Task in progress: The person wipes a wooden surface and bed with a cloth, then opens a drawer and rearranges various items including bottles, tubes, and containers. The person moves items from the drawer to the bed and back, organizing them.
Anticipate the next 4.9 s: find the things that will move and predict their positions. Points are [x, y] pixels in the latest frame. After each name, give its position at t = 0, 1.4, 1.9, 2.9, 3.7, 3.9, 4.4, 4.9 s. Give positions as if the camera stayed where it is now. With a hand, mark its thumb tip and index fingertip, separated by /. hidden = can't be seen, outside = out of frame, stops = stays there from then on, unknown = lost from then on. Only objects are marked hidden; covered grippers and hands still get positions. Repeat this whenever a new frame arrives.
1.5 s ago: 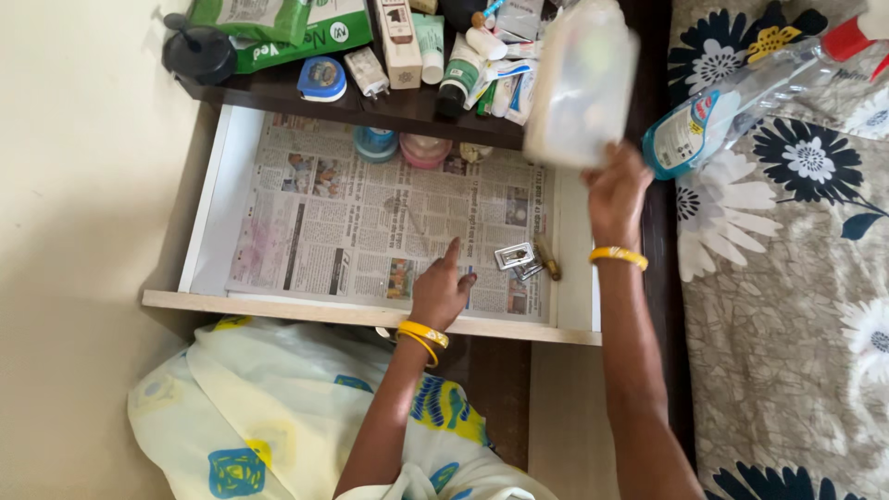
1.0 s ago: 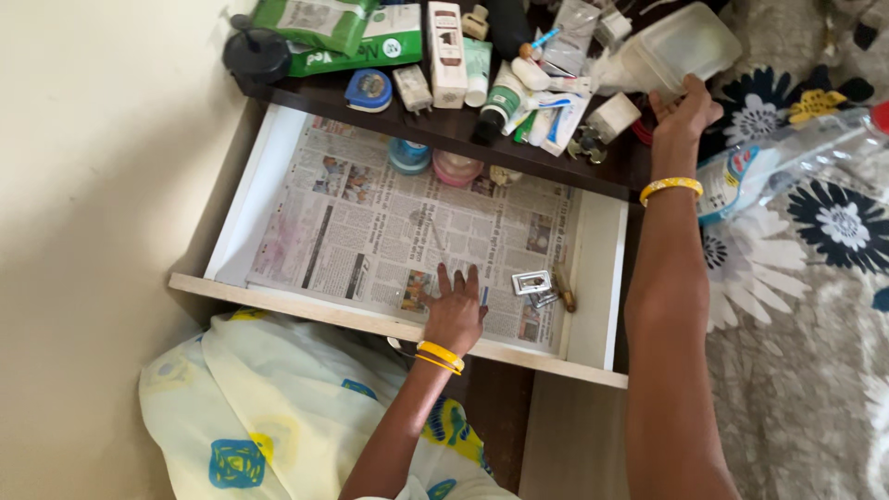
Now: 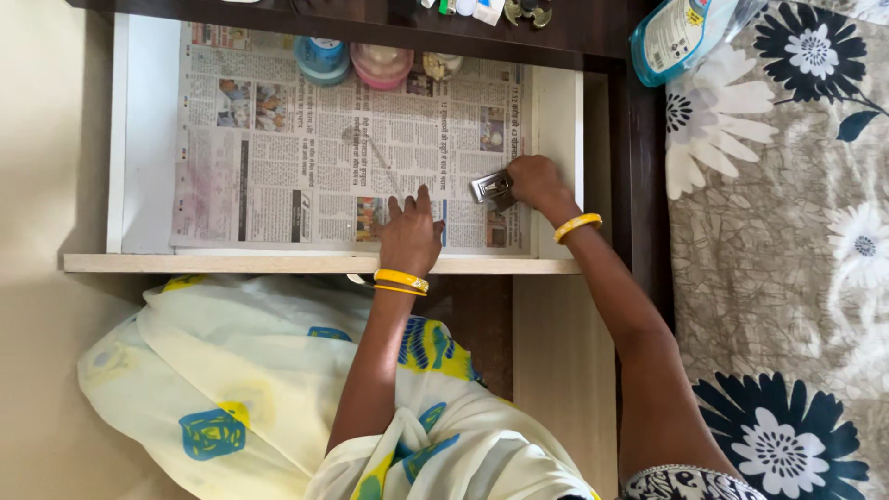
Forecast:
pair of flat silver metal clips: [493, 187] [493, 187] [493, 187] [477, 186] [497, 103] [576, 13] [593, 10] [593, 10]
left hand: [442, 228]/[419, 188] [441, 228]/[420, 190] [442, 229]/[420, 184] [440, 228]/[418, 189] [440, 230]/[418, 191] [440, 229]/[419, 191] [439, 229]/[418, 192] [352, 211]/[322, 175]
right hand: [519, 185]/[520, 180] outside [504, 108]/[503, 104] [492, 201]/[493, 185] [498, 129]/[500, 122] [566, 39]/[577, 34] [541, 67]/[541, 65] [478, 109]/[487, 87]

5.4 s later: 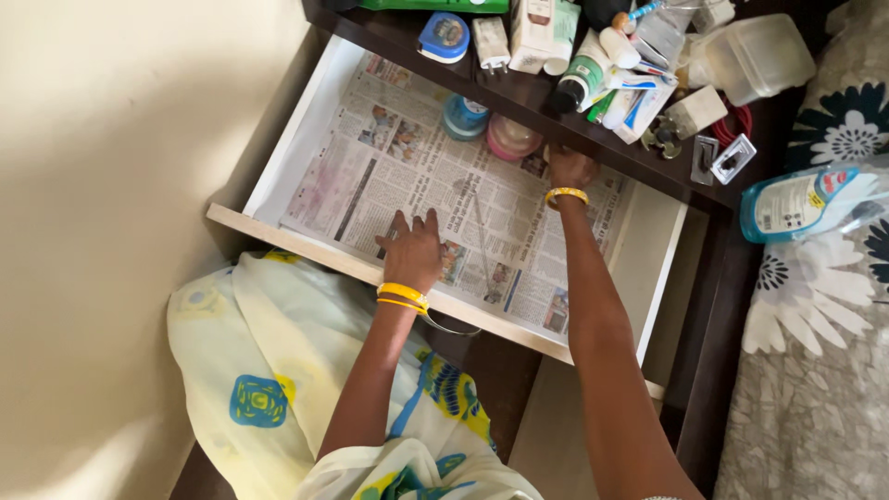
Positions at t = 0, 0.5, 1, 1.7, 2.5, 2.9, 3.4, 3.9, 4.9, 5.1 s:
small clear jar with pale yellow contents: [565, 174] [565, 196] [711, 173] [742, 143] stops
round pink container: [513, 137] [513, 137] [513, 137] [513, 137] [507, 127] [497, 156] [497, 170] [486, 177] [483, 163] [494, 173]
left hand: [446, 247]/[428, 209] [446, 249]/[432, 206] [447, 245]/[434, 202] [445, 244]/[432, 202] [452, 249]/[432, 207] [448, 248]/[428, 207] [447, 246]/[432, 211] [478, 210]/[450, 172] [473, 168]/[455, 153] [482, 168]/[472, 144]
right hand: [552, 131]/[568, 140] [560, 196]/[594, 177] [713, 158]/[752, 158] [656, 153]/[703, 136] [486, 138]/[530, 113] [481, 174]/[516, 135] [492, 164]/[516, 150] [481, 173]/[508, 158] [507, 158]/[495, 155] [532, 168]/[509, 161]

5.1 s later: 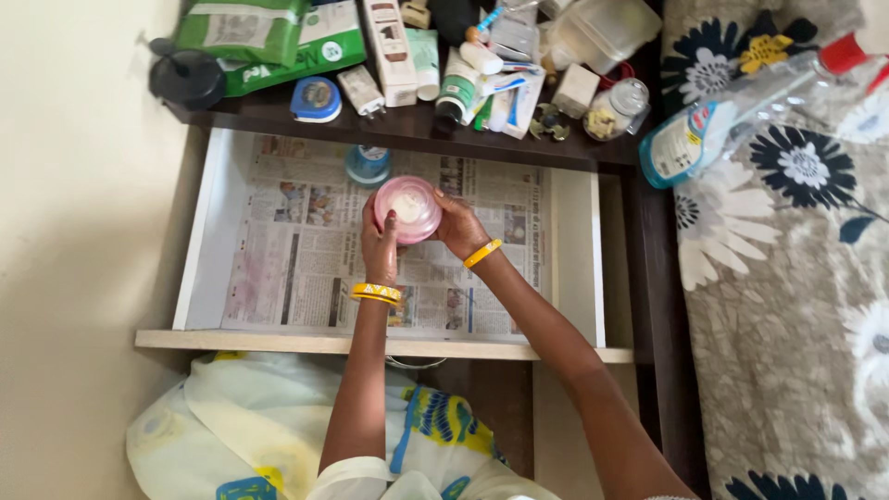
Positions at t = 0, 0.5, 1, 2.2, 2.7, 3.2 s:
round pink container: [407, 210] [496, 175] [574, 51] [546, 44] stops
small blue jar: [369, 160] [369, 160] [369, 160] [369, 160] [353, 183] [381, 42]
left hand: [394, 210]/[380, 189] [434, 232]/[416, 207] [428, 246]/[415, 214] [402, 237]/[367, 206] [373, 226]/[332, 208] [342, 234]/[308, 204]
right hand: [442, 193]/[422, 191] [540, 172]/[523, 164] [615, 47]/[602, 65] [375, 192]/[386, 163] [340, 197]/[350, 168] [365, 50]/[384, 34]

